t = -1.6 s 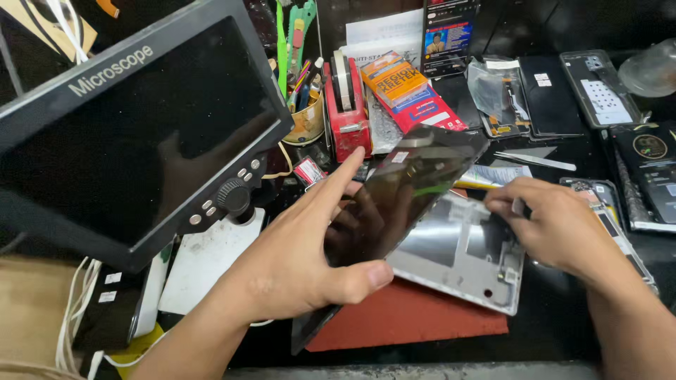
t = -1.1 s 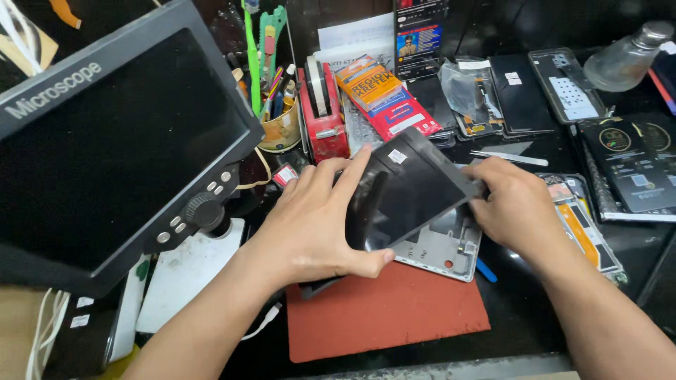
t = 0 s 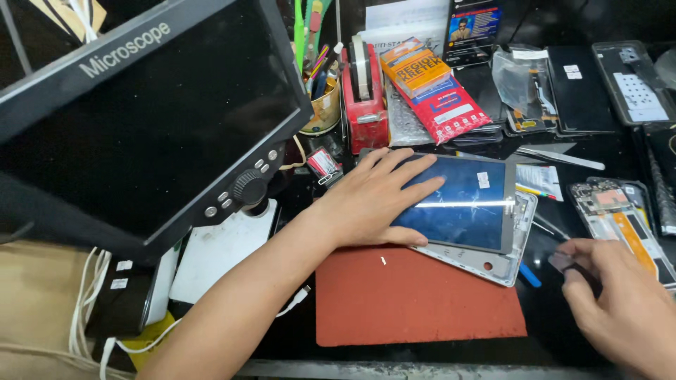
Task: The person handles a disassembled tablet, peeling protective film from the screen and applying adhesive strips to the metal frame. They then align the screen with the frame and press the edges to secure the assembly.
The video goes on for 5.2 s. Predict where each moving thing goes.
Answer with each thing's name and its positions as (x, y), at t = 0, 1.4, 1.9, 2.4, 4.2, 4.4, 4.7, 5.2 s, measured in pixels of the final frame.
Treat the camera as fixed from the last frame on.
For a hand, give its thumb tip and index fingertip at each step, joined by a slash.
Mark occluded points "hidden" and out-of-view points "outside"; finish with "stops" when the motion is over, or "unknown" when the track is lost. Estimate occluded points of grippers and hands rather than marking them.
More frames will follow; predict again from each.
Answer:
tiny silver button strip: hidden (389, 268) (415, 278) (414, 282) (469, 226) (488, 220) (511, 209) (534, 202)
flat metal pry tool: (576, 277) (619, 300) stops
left hand: (424, 243)/(441, 181) (366, 263)/(364, 273) (402, 284)/(398, 263) (406, 281)/(406, 278) unknown
right hand: (573, 276)/(566, 250) (393, 280)/(393, 260) (426, 283)/(424, 275) (422, 286)/(419, 278) (481, 232)/(482, 227) (498, 227)/(499, 220) (521, 218)/(523, 209) (546, 214)/(552, 205)

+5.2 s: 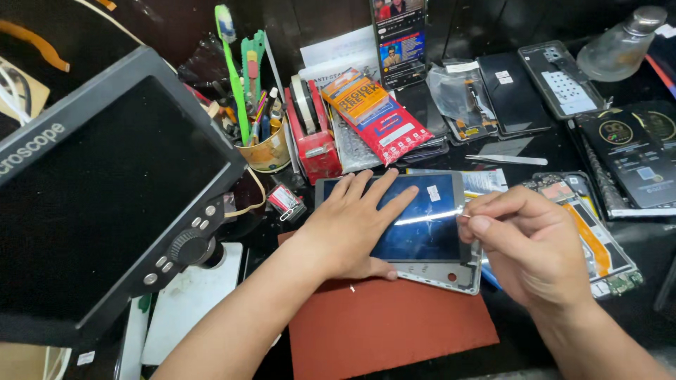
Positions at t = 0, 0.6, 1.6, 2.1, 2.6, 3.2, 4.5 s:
black tablet screen assembly: (393, 217) (397, 222) (343, 251) (335, 252) (340, 255) (341, 251) (317, 251)
tiny silver button strip: (464, 215) (466, 201) (387, 228) (389, 229) (387, 234) (380, 245) hidden
left hand: (395, 280)/(414, 188) (394, 273)/(416, 181) (370, 286)/(310, 187) (365, 285)/(304, 191) (370, 291)/(309, 192) (373, 293)/(302, 195) (343, 274)/(282, 190)
right hand: (477, 225)/(479, 217) (477, 214)/(471, 194) (398, 236)/(396, 216) (399, 237)/(396, 220) (395, 246)/(392, 230) (389, 254)/(388, 232) (406, 233)/(418, 215)

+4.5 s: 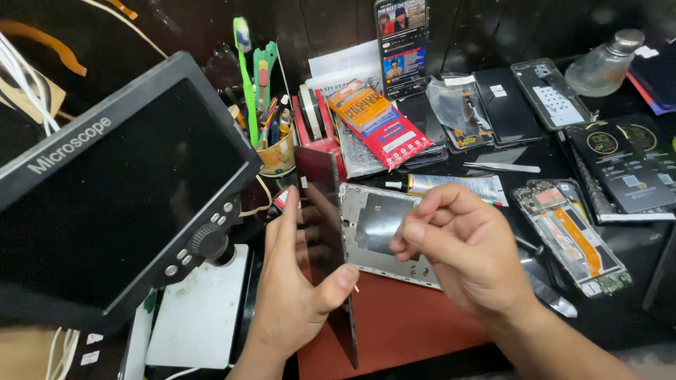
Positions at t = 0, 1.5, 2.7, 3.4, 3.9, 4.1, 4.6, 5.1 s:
black tablet screen assembly: (325, 248) (306, 237) (308, 239) (308, 240) (309, 244) (309, 243) (315, 245) (314, 240)
silver tablet back frame: (396, 234) (396, 234) (414, 224) (418, 206) (433, 209) (435, 211) (448, 205) (456, 213)
left hand: (352, 268)/(291, 190) (328, 260)/(276, 187) (328, 262)/(280, 187) (324, 270)/(278, 190) (331, 268)/(280, 190) (332, 267)/(281, 190) (322, 265)/(282, 192) (323, 265)/(283, 193)
right hand: (412, 230)/(423, 213) (492, 192)/(486, 182) (489, 199)/(483, 196) (529, 219)/(526, 219) (546, 213)/(546, 218) (550, 213)/(549, 216) (543, 207)/(542, 191) (534, 210)/(526, 197)

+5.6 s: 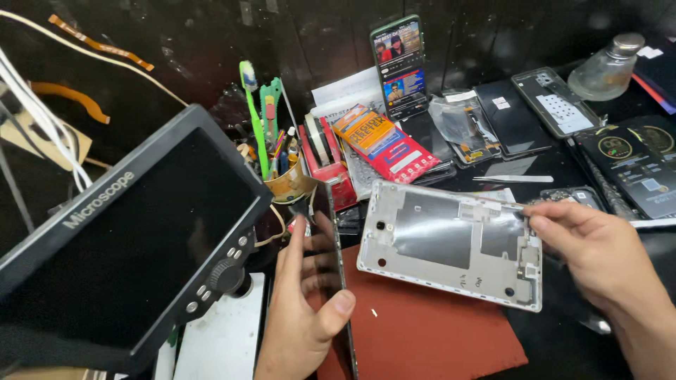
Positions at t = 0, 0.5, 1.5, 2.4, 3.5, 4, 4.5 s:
black tablet screen assembly: (327, 274) (332, 271) (349, 273) stops
left hand: (346, 294)/(300, 220) (359, 297)/(299, 222) (381, 312)/(315, 224) (383, 311)/(316, 224) (384, 312)/(312, 225) stops
right hand: (535, 223)/(526, 212) (510, 226)/(502, 221) (396, 265)/(389, 238) (390, 273)/(393, 259) (389, 270)/(394, 259) (387, 274)/(390, 264) (388, 274)/(392, 268)

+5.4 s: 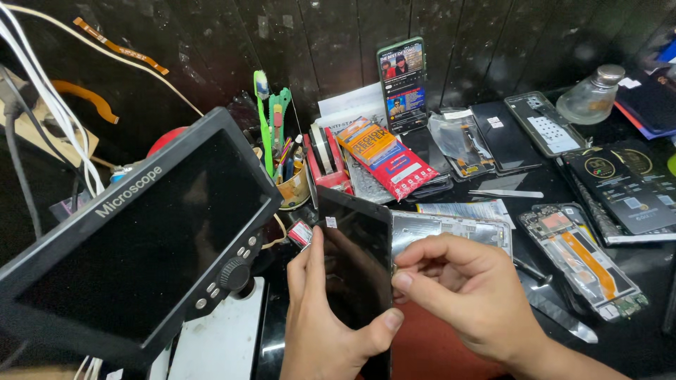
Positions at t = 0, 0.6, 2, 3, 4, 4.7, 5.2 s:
black tablet screen assembly: (357, 278) (356, 277) (355, 277) (356, 277) (359, 282) (369, 290) (372, 293)
left hand: (395, 317)/(314, 230) (395, 318)/(314, 229) (396, 319)/(309, 231) (393, 318)/(312, 231) (387, 318)/(327, 234) (375, 317)/(365, 246) (381, 322)/(363, 248)

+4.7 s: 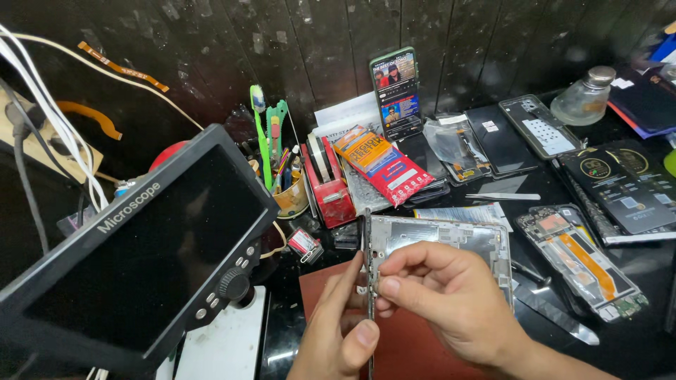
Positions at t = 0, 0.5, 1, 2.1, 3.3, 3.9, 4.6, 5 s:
black tablet screen assembly: (367, 296) (369, 298) (363, 295) (356, 289) stops
left hand: (371, 321)/(363, 252) (377, 326)/(361, 253) (381, 329)/(344, 246) (382, 327)/(329, 242) (382, 327)/(323, 242) stops

